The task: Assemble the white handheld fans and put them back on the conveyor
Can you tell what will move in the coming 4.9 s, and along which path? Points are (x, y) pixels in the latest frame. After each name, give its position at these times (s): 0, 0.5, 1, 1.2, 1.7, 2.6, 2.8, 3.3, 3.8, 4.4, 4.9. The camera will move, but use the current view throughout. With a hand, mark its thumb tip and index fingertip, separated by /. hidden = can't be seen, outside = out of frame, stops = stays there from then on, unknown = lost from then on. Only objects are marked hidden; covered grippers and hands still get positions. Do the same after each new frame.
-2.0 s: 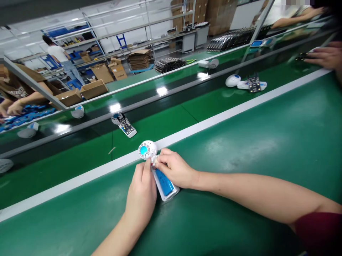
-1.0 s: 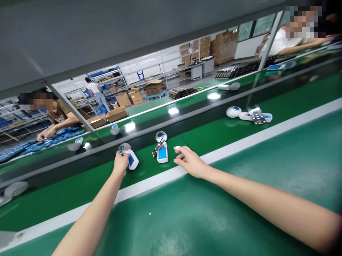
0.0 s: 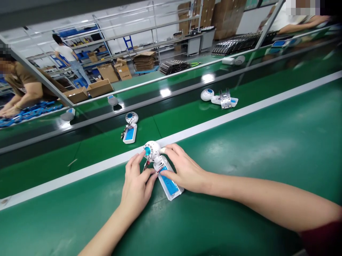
white handheld fan with blue battery: (164, 171) (163, 170) (167, 172) (169, 172) (172, 175) (177, 171) (166, 160) (109, 131) stops
white handheld fan with blue battery: (219, 99) (219, 99) (219, 99) (219, 99) (219, 99) (219, 99) (219, 99) (166, 115) (179, 162) (179, 175) (174, 175)
left hand: (154, 174)/(156, 172) (149, 170)/(149, 155) (156, 173)/(159, 161) (158, 175)/(160, 160) (157, 176)/(160, 163) (161, 182)/(165, 165) (142, 167)/(152, 152) (154, 136)/(145, 119) (158, 168)/(170, 155) (160, 173)/(161, 170) (157, 172)/(162, 166)
right hand: (163, 172)/(158, 157) (160, 166)/(164, 173) (161, 166)/(165, 173) (162, 167)/(167, 174) (163, 170)/(170, 177) (166, 170)/(170, 182) (163, 163)/(161, 160) (169, 127)/(170, 119) (189, 183)/(182, 165) (178, 183)/(172, 175) (166, 169)/(169, 176)

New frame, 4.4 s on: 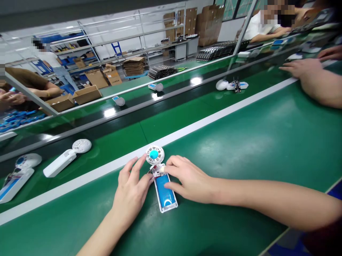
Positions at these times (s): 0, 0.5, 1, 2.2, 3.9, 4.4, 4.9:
white handheld fan with blue battery: (162, 179) (156, 179) (157, 177) (164, 175) (175, 176) stops
left hand: (149, 178)/(151, 175) (146, 177)/(151, 171) (148, 179)/(152, 163) (149, 182)/(154, 163) (154, 189)/(158, 168) (155, 191)/(156, 170) (152, 190)/(156, 172)
right hand: (167, 187)/(162, 179) (156, 174)/(159, 180) (156, 171)/(162, 178) (157, 173)/(162, 180) (162, 173)/(173, 180) stops

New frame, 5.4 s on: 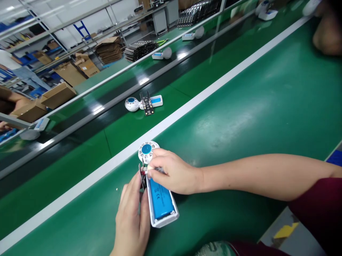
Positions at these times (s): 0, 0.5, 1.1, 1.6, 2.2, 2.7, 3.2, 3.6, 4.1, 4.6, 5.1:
white handheld fan with blue battery: (157, 185) (158, 186) (157, 188) (57, 165) outside stops
white handheld fan with blue battery: (144, 103) (144, 103) (144, 103) (108, 121) (115, 154) (133, 182) (133, 190) (133, 189) (131, 191) (127, 194) (128, 196)
left hand: (144, 195)/(143, 174) (146, 195)/(146, 177) (153, 197)/(153, 177) (54, 170)/(56, 157) (119, 162)/(110, 144) (132, 179)/(139, 165) (128, 181)/(136, 169) (134, 182)/(139, 177) (136, 176)/(138, 175) (128, 176)/(129, 164) (134, 179)/(136, 164)
right hand: (150, 171)/(157, 179) (152, 175)/(160, 180) (153, 176)/(162, 185) (131, 131)/(129, 117) (143, 158)/(137, 145) (144, 170)/(149, 166) (146, 173)/(150, 173) (145, 179)/(144, 176) (142, 176)/(143, 176) (140, 171)/(144, 176) (140, 170)/(144, 177)

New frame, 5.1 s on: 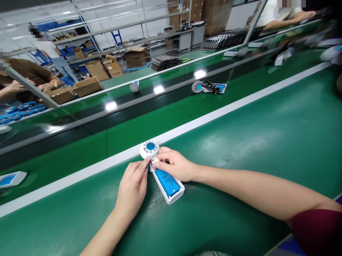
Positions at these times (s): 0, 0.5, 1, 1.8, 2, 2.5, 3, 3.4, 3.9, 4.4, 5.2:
white handheld fan with blue battery: (162, 172) (163, 173) (166, 172) (168, 163) (158, 154) (98, 126) stops
white handheld fan with blue battery: (209, 87) (209, 87) (209, 87) (209, 87) (209, 87) (170, 98) (151, 161) (160, 179) (159, 175) (159, 172) (169, 173)
left hand: (146, 171)/(152, 158) (147, 173)/(153, 157) (148, 174)/(154, 158) (155, 181)/(160, 162) (164, 180)/(172, 167) (139, 151)/(133, 137) (159, 166)/(152, 145) (151, 174)/(157, 166) (154, 172)/(154, 171) (146, 171)/(145, 153) (153, 180)/(158, 163)
right hand: (154, 164)/(156, 171) (156, 166)/(160, 173) (156, 166)/(161, 172) (156, 164)/(155, 168) (164, 142)/(160, 135) (177, 107)/(180, 104) (172, 170)/(176, 166) (171, 173)/(169, 167) (159, 173)/(157, 172) (159, 165)/(163, 170) (162, 165)/(167, 173)

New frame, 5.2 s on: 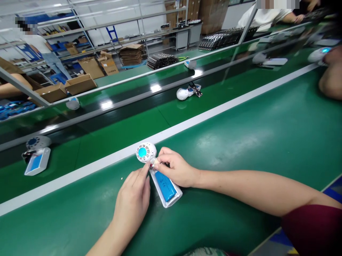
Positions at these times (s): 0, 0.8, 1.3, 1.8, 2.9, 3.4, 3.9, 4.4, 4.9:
white handheld fan with blue battery: (159, 175) (160, 159) (96, 124) (25, 158) stops
white handheld fan with blue battery: (189, 92) (189, 92) (168, 98) (154, 107) (148, 175) (151, 175) (153, 177) (154, 175) (159, 175)
left hand: (147, 180)/(152, 163) (163, 186)/(167, 167) (123, 148)/(123, 137) (130, 150)/(121, 138) (140, 173)/(151, 164) (146, 172)/(148, 169) (146, 172)/(150, 159) (150, 175)/(154, 159) (151, 183)/(155, 161)
right hand: (156, 165)/(161, 173) (156, 157)/(156, 157) (180, 96)/(177, 89) (163, 110)/(169, 108) (155, 168)/(154, 170) (153, 171)/(155, 173) (154, 167)/(158, 172) (155, 168)/(160, 174) (160, 167)/(169, 178)

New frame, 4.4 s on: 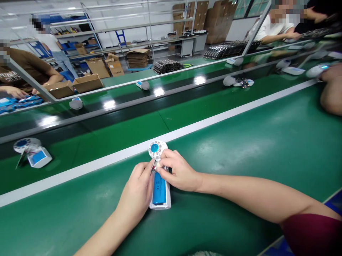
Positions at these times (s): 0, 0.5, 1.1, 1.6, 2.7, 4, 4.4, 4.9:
white handheld fan with blue battery: (159, 175) (164, 175) (166, 172) (165, 173) (114, 125) (71, 138) stops
white handheld fan with blue battery: (238, 82) (238, 82) (238, 82) (238, 82) (238, 82) (186, 95) (157, 136) (158, 170)
left hand: (154, 175)/(158, 160) (153, 183)/(159, 161) (155, 182)/(159, 159) (156, 181)/(157, 159) (125, 139)/(116, 131) (127, 142)/(122, 135) (163, 148)/(146, 137) (140, 179)/(151, 168)
right hand: (159, 169)/(163, 175) (164, 169)/(173, 179) (163, 166)/(168, 176) (160, 169)/(164, 176) unknown

